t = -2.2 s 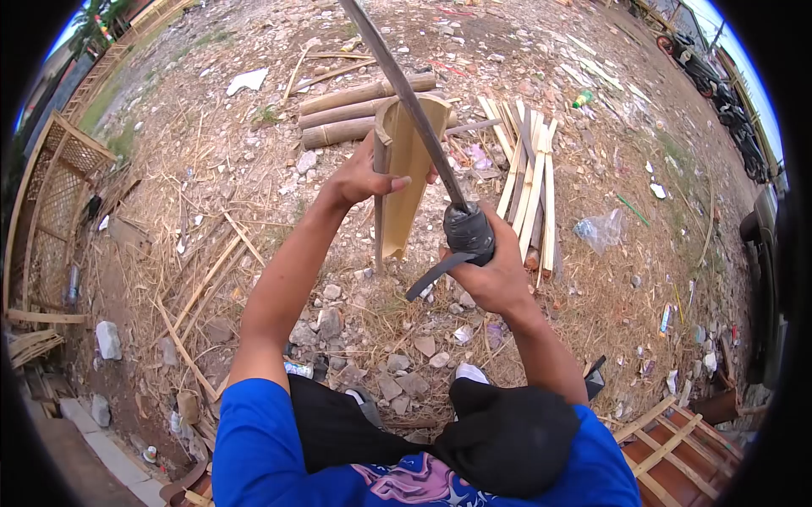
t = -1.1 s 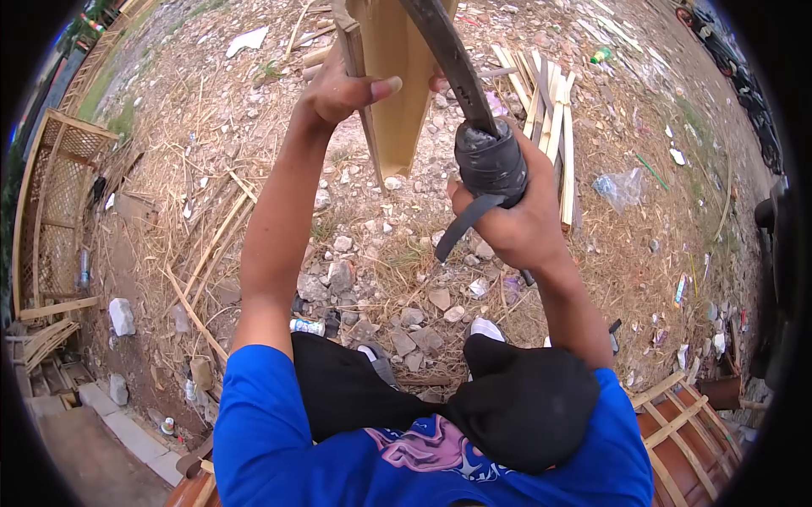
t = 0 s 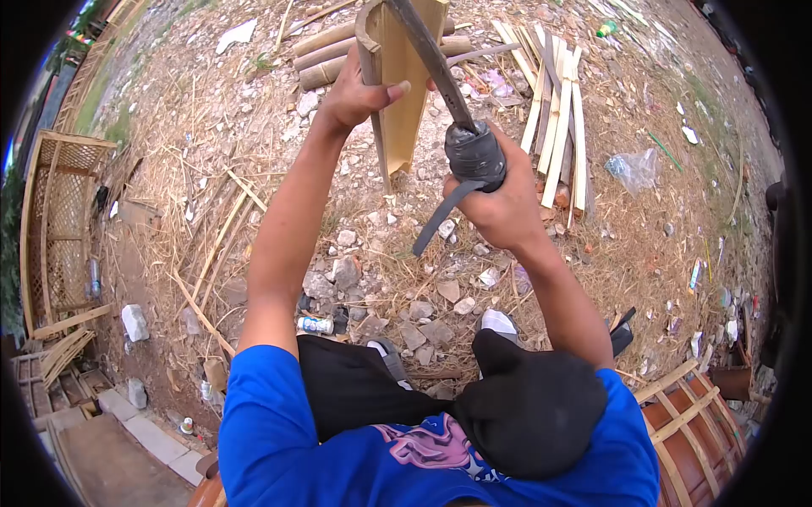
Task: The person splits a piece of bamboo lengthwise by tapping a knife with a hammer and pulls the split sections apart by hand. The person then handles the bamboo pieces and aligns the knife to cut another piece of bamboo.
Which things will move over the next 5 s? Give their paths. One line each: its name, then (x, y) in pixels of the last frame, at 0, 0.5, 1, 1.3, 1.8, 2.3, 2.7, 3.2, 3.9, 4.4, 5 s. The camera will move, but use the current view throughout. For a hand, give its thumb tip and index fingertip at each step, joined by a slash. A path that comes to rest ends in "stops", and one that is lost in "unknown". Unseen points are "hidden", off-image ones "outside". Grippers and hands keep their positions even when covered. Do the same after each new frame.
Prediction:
half-round bamboo piece: (401, 70) (406, 91) (395, 86) (399, 86) (376, 98) (378, 109) (382, 109) (378, 103) (373, 97) (341, 99) (305, 109)
long knife with black wrapped handle: (448, 86) (439, 89) (438, 91) (443, 98) (404, 103) (418, 111) (423, 113) (423, 123) (402, 110) (360, 110) (308, 118)
left hand: (403, 89)/(429, 36) (414, 96)/(430, 44) (401, 86)/(419, 37) (423, 109)/(393, 31) (393, 122)/(373, 98) (384, 135)/(370, 103) (396, 138)/(379, 109) (380, 156)/(359, 131) (383, 147)/(360, 115) (322, 162)/(345, 140) (353, 180)/(366, 174)
right hand: (445, 183)/(455, 158) (437, 192)/(441, 166) (434, 190)/(439, 162) (443, 196)/(446, 170) (424, 223)/(428, 197) (454, 228)/(454, 199) (455, 242)/(460, 217) (444, 235)/(440, 196) (398, 218)/(409, 186) (359, 229)/(392, 174) (353, 297)/(374, 187)

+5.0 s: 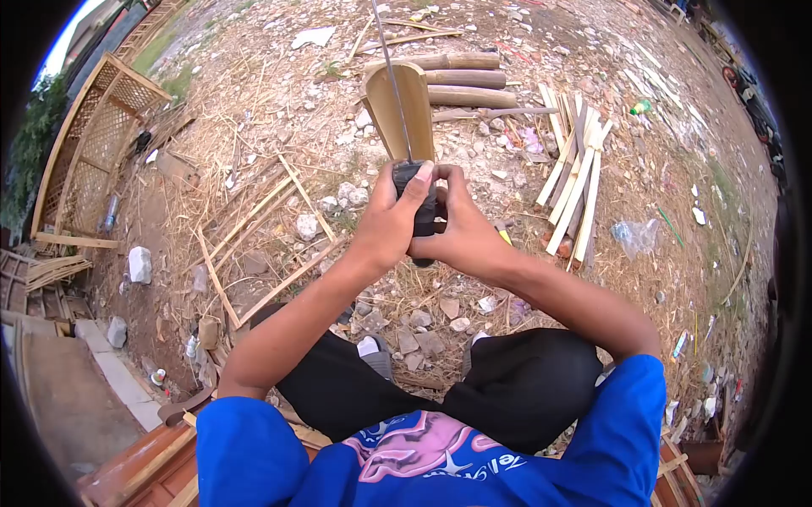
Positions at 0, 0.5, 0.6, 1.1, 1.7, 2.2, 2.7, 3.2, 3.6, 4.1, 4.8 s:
half-round bamboo piece: (402, 114) (423, 134) (417, 131) (399, 123) (392, 124) (390, 124) (389, 129) (393, 129) (391, 128) (423, 122) (378, 125)
long knife with black wrapped handle: (402, 120) (382, 127) (383, 129) (385, 123) (381, 125) (376, 121) (372, 120) (374, 121) (367, 122) (419, 126) (356, 117)
claw hammer with yellow and black handle: (505, 236) (514, 253) (512, 250) (553, 60) (486, 42) (490, 20) outside (593, 65) (602, 77) (583, 8) (500, 50)
left hand: (424, 163)/(426, 169) (388, 179)/(395, 178) (395, 186)/(395, 185) (396, 179)/(389, 177) (393, 179)/(389, 182) (386, 173)/(386, 175) (381, 175)/(380, 182) (380, 175)/(380, 184) (371, 175)/(374, 188) (426, 181)/(417, 188) (364, 164)/(367, 175)
right hand: (398, 241)/(427, 180) (514, 280)/(528, 261) (512, 277)/(524, 263) (564, 108)/(559, 110) (512, 76)/(529, 86) (509, 53)/(520, 63) (510, 11)/(517, 32) outside outside/(551, 14) outside/(543, 32) (521, 81)/(541, 102)

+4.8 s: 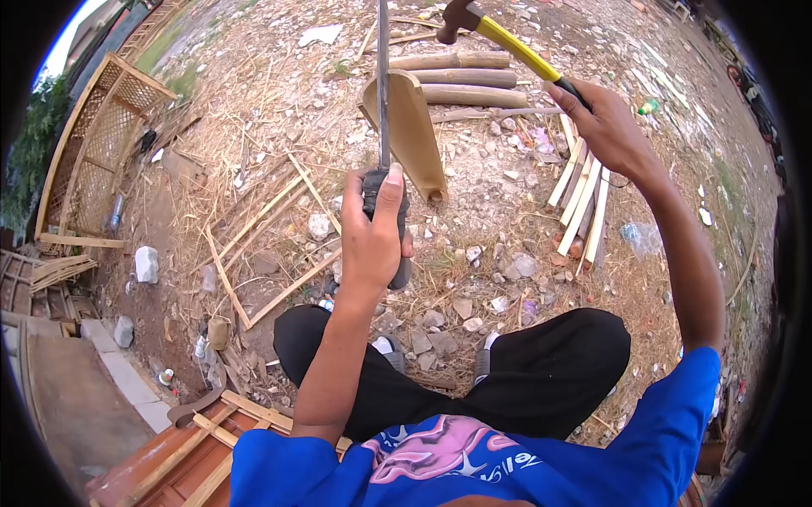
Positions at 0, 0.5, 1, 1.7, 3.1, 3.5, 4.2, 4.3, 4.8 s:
half-round bamboo piece: (406, 129) (413, 125) (408, 128) (409, 126) (407, 119) (417, 114) (416, 119) (419, 119) (425, 117)
long knife with black wrapped handle: (383, 120) (397, 120) (393, 119) (398, 117) (401, 118) (417, 117) (413, 123) (417, 125) (424, 127)
claw hammer with yellow and black handle: (527, 57) (513, 34) (511, 37) (500, 46) outside outside (514, 56) (532, 16) (572, 18)
left hand: (393, 170)/(393, 180) (406, 174)/(400, 186) (405, 171)/(399, 182) (412, 171)/(407, 182) (416, 166)/(407, 183) (428, 171)/(418, 184) (427, 176)/(417, 187) (430, 179)/(420, 189) (436, 177)/(422, 187)
right hand: (547, 89)/(563, 109) (532, 72)/(538, 78) (526, 71)/(544, 94) (520, 78)/(535, 93) (547, 25)/(552, 72) (551, 30)/(568, 76) (529, 81)/(541, 105) (541, 44)/(547, 81) (533, 65)/(544, 95)

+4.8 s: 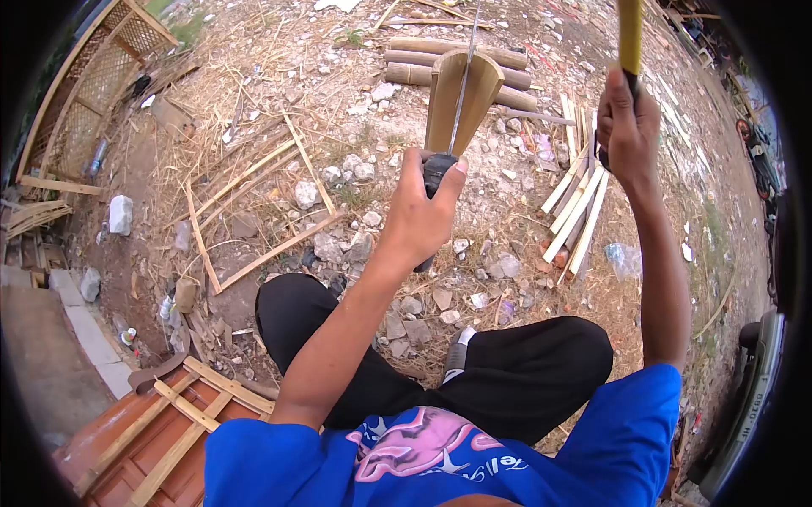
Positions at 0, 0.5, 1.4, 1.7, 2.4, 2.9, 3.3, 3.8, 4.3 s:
half-round bamboo piece: (462, 101) (468, 107) (470, 105) (473, 110) (489, 98) (467, 110) (460, 105) (480, 125) (452, 135)
long knife with black wrapped handle: (458, 112) (465, 119) (470, 125) (480, 132) (494, 119) (465, 141) (452, 130) (464, 156) (452, 176)
claw hammer with yellow and black handle: (629, 48) (552, 80) (552, 151) (521, 240) hidden hidden (561, 220) stops
left hand: (462, 165)/(441, 172) (468, 173)/(447, 175) (478, 173)/(458, 175) (495, 177)/(475, 176) (439, 117)/(409, 97) (469, 83)/(490, 74) (455, 67)/(477, 59) (496, 99)/(505, 98) (496, 127)/(507, 117)
right hand: (586, 80)/(583, 110) (561, 108)/(566, 129) (551, 177)/(555, 184) (525, 261)/(534, 260) (474, 190)/(480, 173) (481, 220)/(489, 213) (472, 198)/(479, 188) (467, 233)/(474, 228) (453, 241)/(458, 242)

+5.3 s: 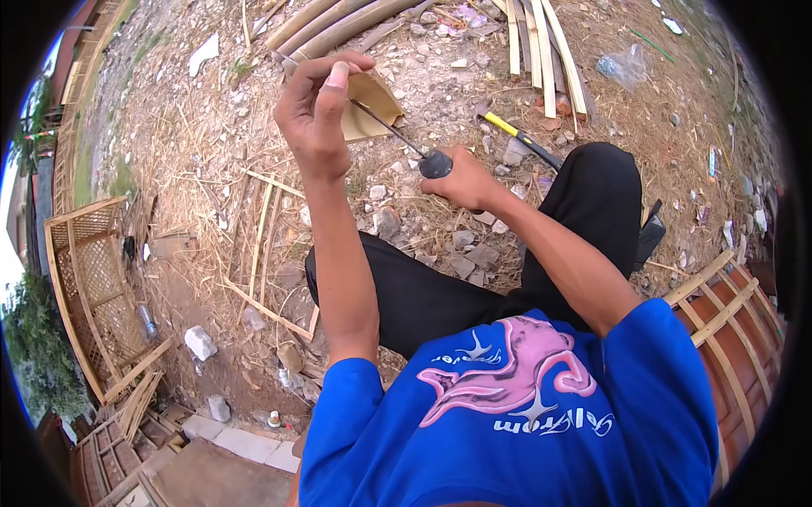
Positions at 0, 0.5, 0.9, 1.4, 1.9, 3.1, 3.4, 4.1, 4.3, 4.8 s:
half-round bamboo piece: (365, 104) (375, 113) (381, 123) (322, 79) hidden (299, 24) (340, 24) (329, 27) (300, 77) (279, 122)
long knife with black wrapped handle: (387, 127) (383, 95) (392, 97) (349, 103) (295, 22) outside (360, 41) (353, 58) (349, 117) (358, 137)
left hand: (338, 73)/(354, 65) (464, 122)/(456, 106) (478, 134)/(467, 99) (181, 189)/(199, 143) (176, 231)/(190, 194) (175, 261)/(185, 221) (173, 276)/(179, 232) (216, 169)/(214, 143) (184, 168)/(189, 125) (222, 143)/(218, 97)
right hand: (423, 187)/(433, 178) (455, 198)/(464, 191) (450, 179)/(457, 172) (382, 153)/(388, 144) outside/(253, 11) (325, 17)/(334, 20) (361, 66)/(372, 70) (380, 99)/(392, 97) (396, 155)/(406, 147) (408, 162)/(412, 155)

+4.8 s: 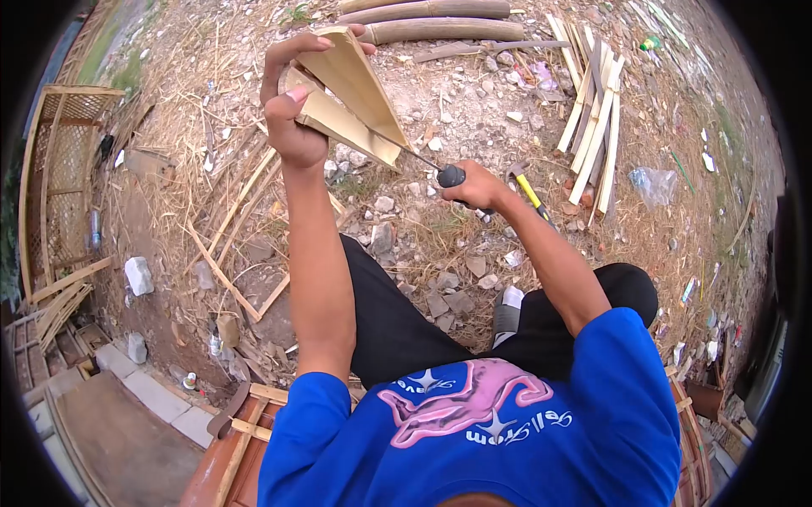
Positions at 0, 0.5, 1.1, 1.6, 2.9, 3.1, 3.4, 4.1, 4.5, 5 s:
half-round bamboo piece: (351, 101) (365, 118) (367, 68) (333, 107) (371, 103) (355, 103) (371, 100) (380, 96) stops
long knife with black wrapped handle: (406, 150) (408, 161) (391, 133) (374, 155) (393, 164) (387, 163) (395, 162) stops
claw hammer with yellow and black handle: (532, 196) (532, 196) (532, 196) (532, 196) (539, 69) (485, 138) (474, 119) (480, 129) (476, 135) (470, 116)
left hand: (300, 100)/(324, 40) (324, 117)/(357, 72) (395, 179)/(366, 163) (382, 221)/(363, 210) (392, 228)/(372, 219) (388, 224)/(369, 218) (394, 225)/(378, 220) stops
right hand: (444, 198)/(451, 192) (432, 212)/(439, 202) (360, 207)/(376, 181) (541, 156)/(543, 143) (527, 119)/(523, 122) (502, 160)/(511, 163) (497, 157)/(504, 159) (493, 160)/(501, 164) (490, 170)/(498, 170) (490, 151)/(499, 155)

